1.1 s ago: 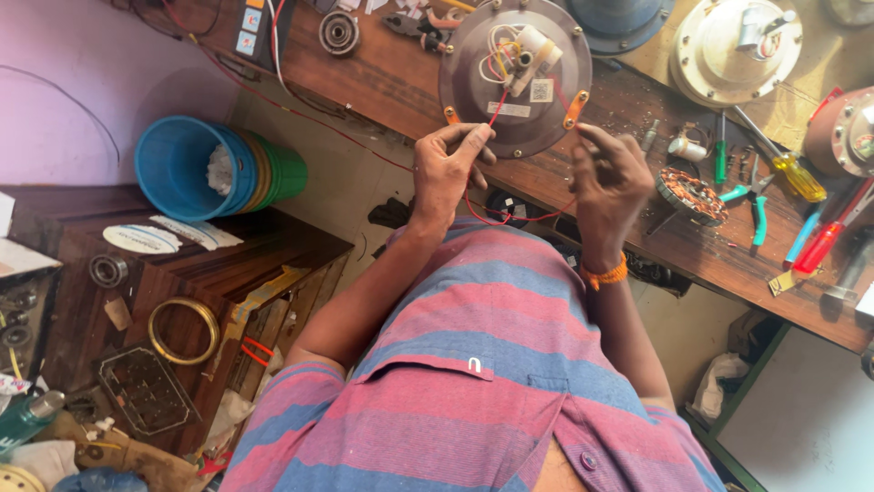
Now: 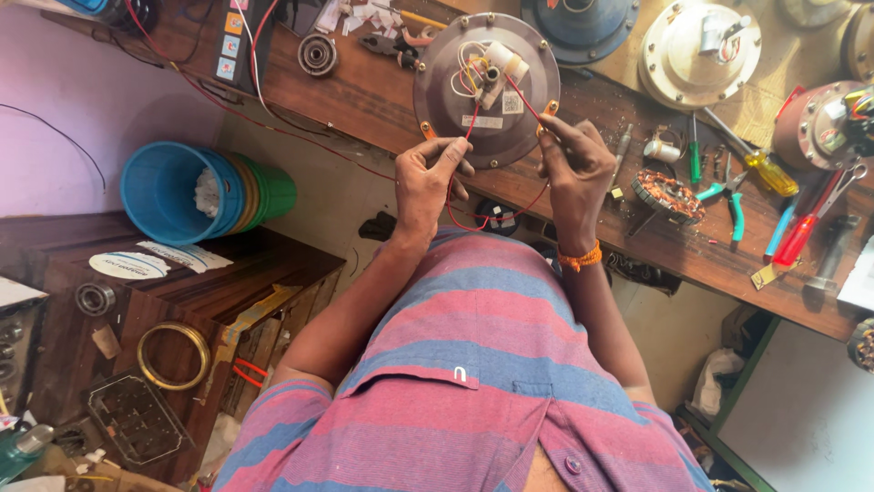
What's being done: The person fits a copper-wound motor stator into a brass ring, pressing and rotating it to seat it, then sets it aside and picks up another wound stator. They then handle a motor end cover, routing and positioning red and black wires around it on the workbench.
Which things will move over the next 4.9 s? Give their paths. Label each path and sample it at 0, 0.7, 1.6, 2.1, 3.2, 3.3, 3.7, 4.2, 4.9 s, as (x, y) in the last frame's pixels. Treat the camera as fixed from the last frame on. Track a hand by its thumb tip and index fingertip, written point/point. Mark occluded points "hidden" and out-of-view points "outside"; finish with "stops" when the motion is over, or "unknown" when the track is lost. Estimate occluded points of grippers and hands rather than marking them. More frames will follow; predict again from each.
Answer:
red test lead wire: (471, 124) (461, 125) (457, 128) hidden (517, 277) (527, 287) (541, 279) (467, 161) (467, 125)
red test lead wire: (527, 104) (508, 132) (502, 133) hidden (530, 281) (539, 289) (550, 277) (505, 173) (638, 157)
left hand: (460, 141)/(470, 147) (452, 143)/(461, 149) (448, 143)/(457, 149) (481, 176)/(488, 171) outside outside outside (478, 194)/(493, 193) (454, 146)/(461, 140)
right hand: (541, 137)/(540, 118) (529, 160)/(528, 142) (522, 169)/(522, 141) (580, 166)/(575, 161) (651, 267)/(659, 268) (653, 273)/(661, 275) (624, 284)/(639, 298) (491, 207)/(498, 210) (607, 190)/(615, 187)

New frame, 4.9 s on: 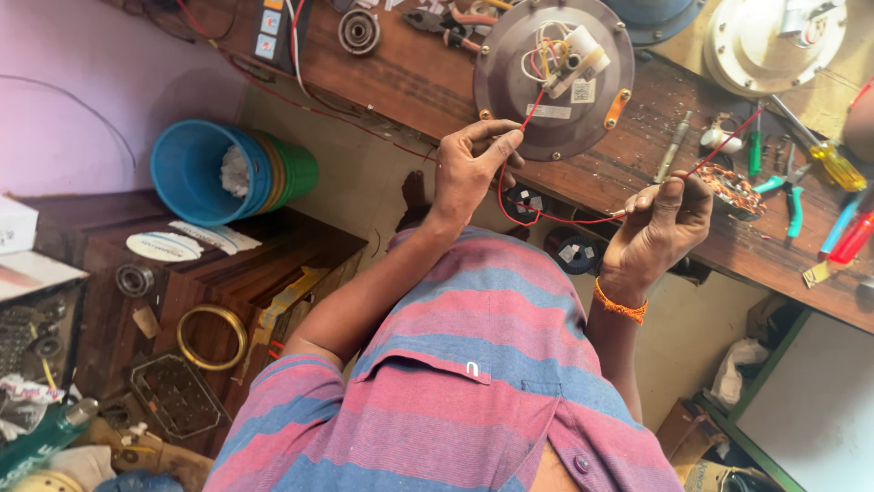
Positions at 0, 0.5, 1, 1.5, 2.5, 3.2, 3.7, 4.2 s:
red test lead wire: (530, 113) (533, 113) (529, 107) (528, 105) (524, 107) (547, 155) (538, 135) hidden
red test lead wire: (713, 152) (611, 218) (600, 209) (589, 100) (568, 123) (670, 115) (554, 131) hidden
left hand: (516, 136)/(520, 129) (518, 131)/(522, 127) (515, 123)/(520, 119) (513, 124)/(518, 118) (508, 126)/(513, 120) (533, 185)/(545, 182) (539, 161)/(554, 153) (564, 170)/(568, 119)
right hand: (676, 185)/(683, 181) (643, 182)/(650, 181) (624, 150)/(637, 134) (595, 139)/(607, 119) (583, 155)/(589, 137) (654, 152)/(654, 142) (559, 180)/(547, 174) (592, 174)/(575, 162)

